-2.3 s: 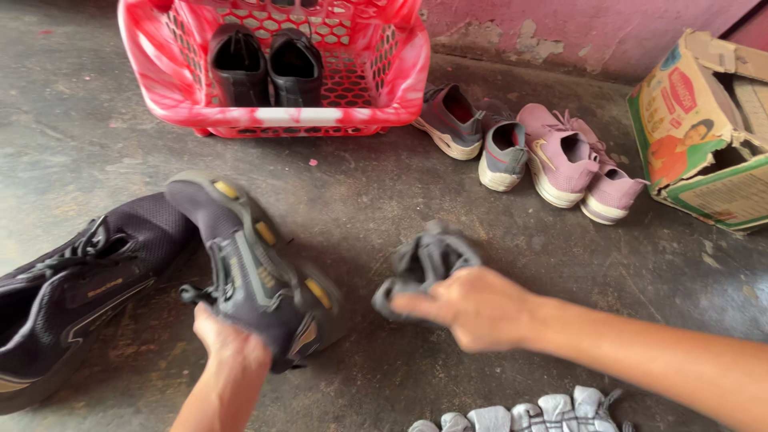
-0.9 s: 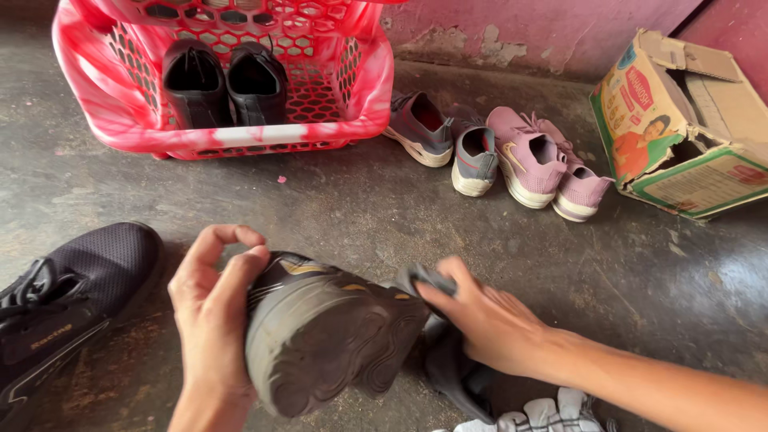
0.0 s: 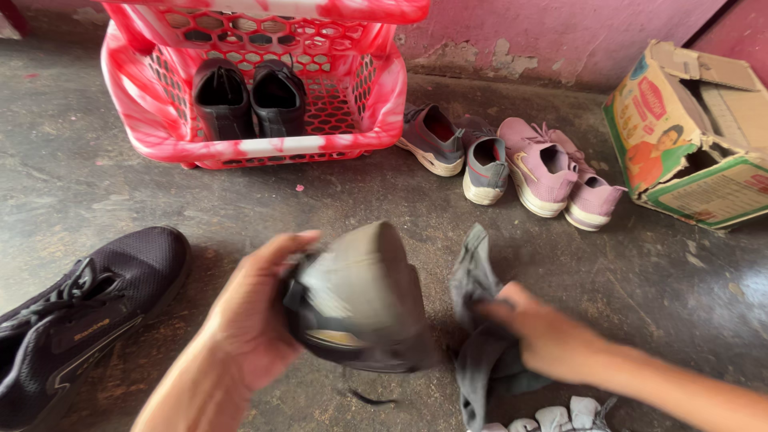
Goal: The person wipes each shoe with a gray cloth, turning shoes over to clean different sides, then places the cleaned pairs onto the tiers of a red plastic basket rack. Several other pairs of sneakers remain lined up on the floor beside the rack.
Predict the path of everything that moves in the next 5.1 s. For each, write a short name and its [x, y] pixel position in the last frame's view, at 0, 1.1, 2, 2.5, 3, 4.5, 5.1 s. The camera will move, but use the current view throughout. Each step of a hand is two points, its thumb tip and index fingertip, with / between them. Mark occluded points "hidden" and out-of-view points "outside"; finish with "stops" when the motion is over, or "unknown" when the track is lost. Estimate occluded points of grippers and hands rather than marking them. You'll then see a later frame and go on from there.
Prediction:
black sneaker with gold accents: [360, 306] [353, 264] [335, 257] [275, 246] [279, 259] [385, 313] [389, 308]
gray cloth: [482, 330] [432, 299] [449, 306] [373, 262] [444, 311] [406, 283] [423, 297]
left hand: [308, 239]/[330, 256] [289, 198]/[269, 181] [260, 229]/[231, 197] [200, 251]/[206, 226] [317, 286]/[269, 207] [357, 319]/[358, 300] [360, 275]/[371, 278]
right hand: [534, 339]/[475, 307] [462, 308]/[431, 282] [454, 357]/[414, 315] [363, 301]/[328, 233] [459, 340]/[427, 314] [432, 321]/[398, 271] [447, 295]/[397, 260]

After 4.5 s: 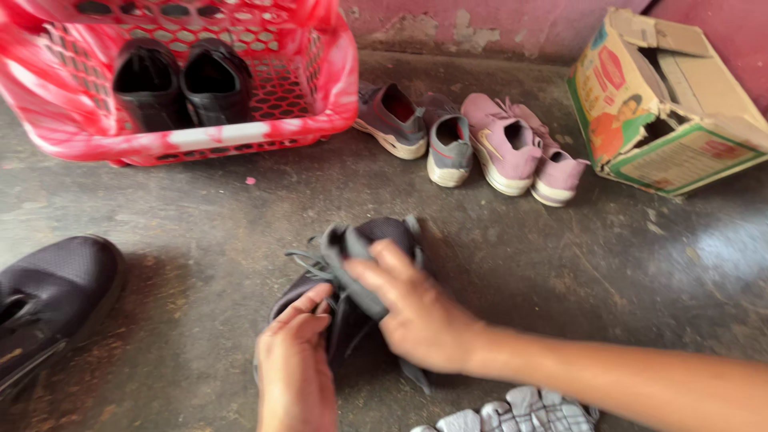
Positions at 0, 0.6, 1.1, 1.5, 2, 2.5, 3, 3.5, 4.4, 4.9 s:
black sneaker with gold accents: [348, 306] [354, 299] [348, 306] [348, 301] [347, 284] [281, 271] [286, 268] [292, 266] [272, 265] [296, 268]
gray cloth: [366, 274] [386, 287] [379, 301] [388, 308] [417, 256] [408, 300] [349, 264] [351, 267] [354, 258] [380, 283]
left hand: [318, 314]/[319, 294] [321, 267]/[334, 270] [294, 262]/[346, 267] [283, 262]/[337, 267] [231, 281]/[325, 275] [186, 309]/[248, 266] [196, 300]/[256, 268] [194, 304]/[262, 279] [209, 288]/[247, 266] [236, 251]/[277, 233]
right hand: [395, 311]/[357, 262] [412, 283]/[356, 250] [398, 299]/[342, 265] [372, 299]/[329, 270] [424, 223]/[376, 189] [409, 355]/[351, 305] [327, 218]/[281, 177] [352, 328]/[302, 281] [311, 277]/[283, 257] [394, 376]/[343, 349]

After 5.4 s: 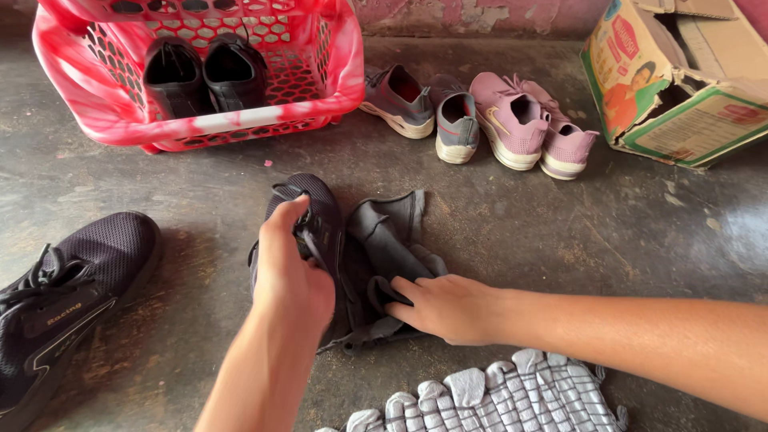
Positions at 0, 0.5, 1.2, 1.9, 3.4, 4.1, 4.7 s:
black sneaker with gold accents: [310, 240] [300, 275] [312, 317] [338, 182] [313, 223] [255, 164] [366, 247]
gray cloth: [390, 258] [379, 266] [371, 279] [455, 164] [309, 189] [265, 204] [489, 270]
left hand: [301, 214]/[304, 218] [303, 284]/[288, 278] [256, 256]/[256, 258] [282, 168]/[293, 151] [271, 192]/[275, 171] [200, 198]/[216, 185] [328, 221]/[344, 157]
right hand: [432, 318]/[395, 309] [410, 283]/[375, 273] [377, 244]/[345, 230] [488, 135]/[463, 89] [335, 236]/[302, 211] [324, 223]/[277, 224] [536, 246]/[493, 227]

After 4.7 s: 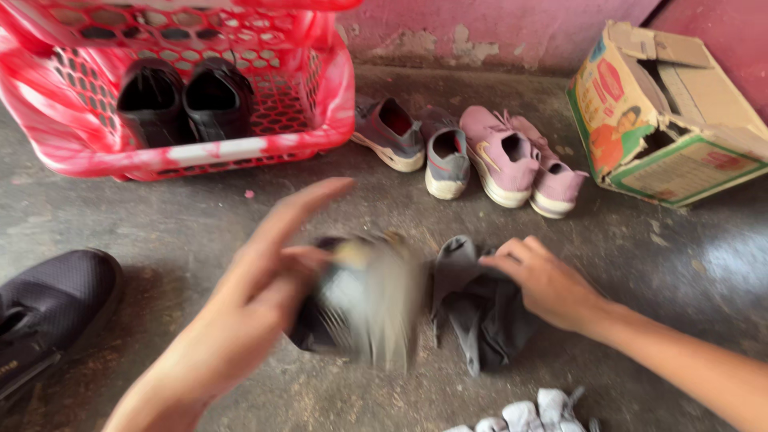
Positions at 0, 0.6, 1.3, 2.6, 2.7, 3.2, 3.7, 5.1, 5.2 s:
black sneaker with gold accents: [358, 300] [317, 371] [311, 265] [291, 279] [292, 278] [297, 294] [312, 285] [302, 269] [282, 240]
gray cloth: [480, 306] [451, 291] [403, 151] [411, 318] [424, 317] [276, 219] [436, 312] [473, 348] [464, 354]
left hand: [315, 271]/[335, 197] [236, 400]/[235, 365] [283, 281]/[312, 276] [249, 284]/[273, 276] [256, 277]/[278, 273] [262, 293]/[290, 282] [331, 312]/[335, 296] [288, 274]/[301, 260] [265, 229]/[276, 229]
right hand: [528, 282]/[483, 261] [486, 256]/[446, 242] [450, 138]/[430, 98] [437, 351]/[401, 318] [429, 323]/[403, 305] [327, 241]/[280, 218] [479, 328]/[446, 301] [495, 383]/[469, 344] [461, 376]/[443, 325]

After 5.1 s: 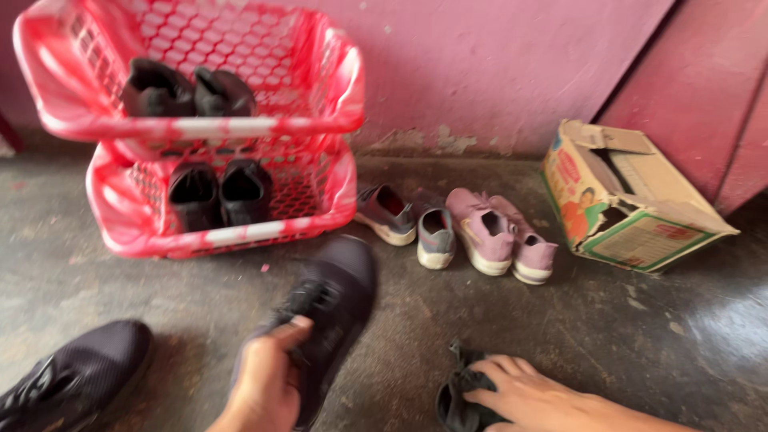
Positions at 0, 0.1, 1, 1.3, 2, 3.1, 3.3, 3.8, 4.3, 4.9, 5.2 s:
black sneaker with gold accents: [318, 322] [303, 300] [376, 3] outside [292, 73] [254, 76] stops
black sneaker with gold accents: [72, 382] [72, 382] [72, 382] [72, 382] [72, 382] [72, 382] [38, 392] [29, 417] [88, 170] outside outside
gray cloth: [466, 394] [470, 379] stops
left hand: [302, 327]/[312, 315] [286, 289]/[293, 289] [255, 97]/[307, 87] [195, 97]/[185, 94] [220, 139]/[200, 124] [117, 366]/[152, 291] outside/[60, 423] outside [59, 168]/[9, 114] [248, 16]/[227, 15] [255, 147]/[246, 138]
right hand: [488, 428]/[462, 391] [454, 418]/[438, 372] [345, 110]/[333, 107] outside/[347, 35] [295, 77]/[316, 63] [143, 235]/[128, 179] [44, 324]/[35, 251] [74, 332]/[77, 263] outside/[79, 58] outside outside

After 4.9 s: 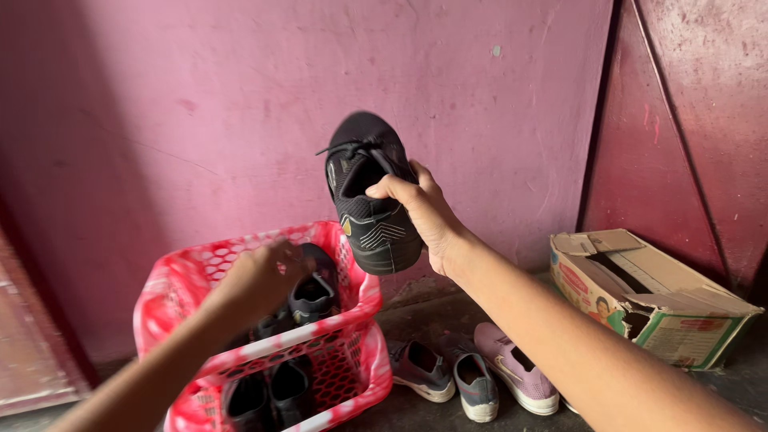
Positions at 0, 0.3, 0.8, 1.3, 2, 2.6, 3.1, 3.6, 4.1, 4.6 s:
black sneaker with gold accents: [370, 194] [360, 204] [340, 224] [335, 258] stops
gray sneaker with white sole: [420, 370] [420, 370] [420, 370] [420, 370] [420, 370] [420, 370] [414, 345] [421, 395] outside outside
gray sneaker with white sole: [472, 379] [472, 379] [472, 379] [472, 379] [472, 379] [472, 379] [464, 343] [474, 406] outside outside
left hand: [316, 264]/[297, 260] [319, 339]/[310, 332] [307, 316]/[305, 294] [323, 329]/[301, 294] [336, 393]/[352, 334] outside/[461, 390] outside/[445, 396] outside/[421, 419] outside outside
right hand: [374, 189]/[377, 178] [369, 204]/[379, 183] [343, 230]/[368, 205] [341, 246]/[350, 229] [403, 345]/[408, 310] [487, 393]/[470, 352] [444, 386]/[433, 352] [469, 431]/[452, 421] outside outside/[408, 424]

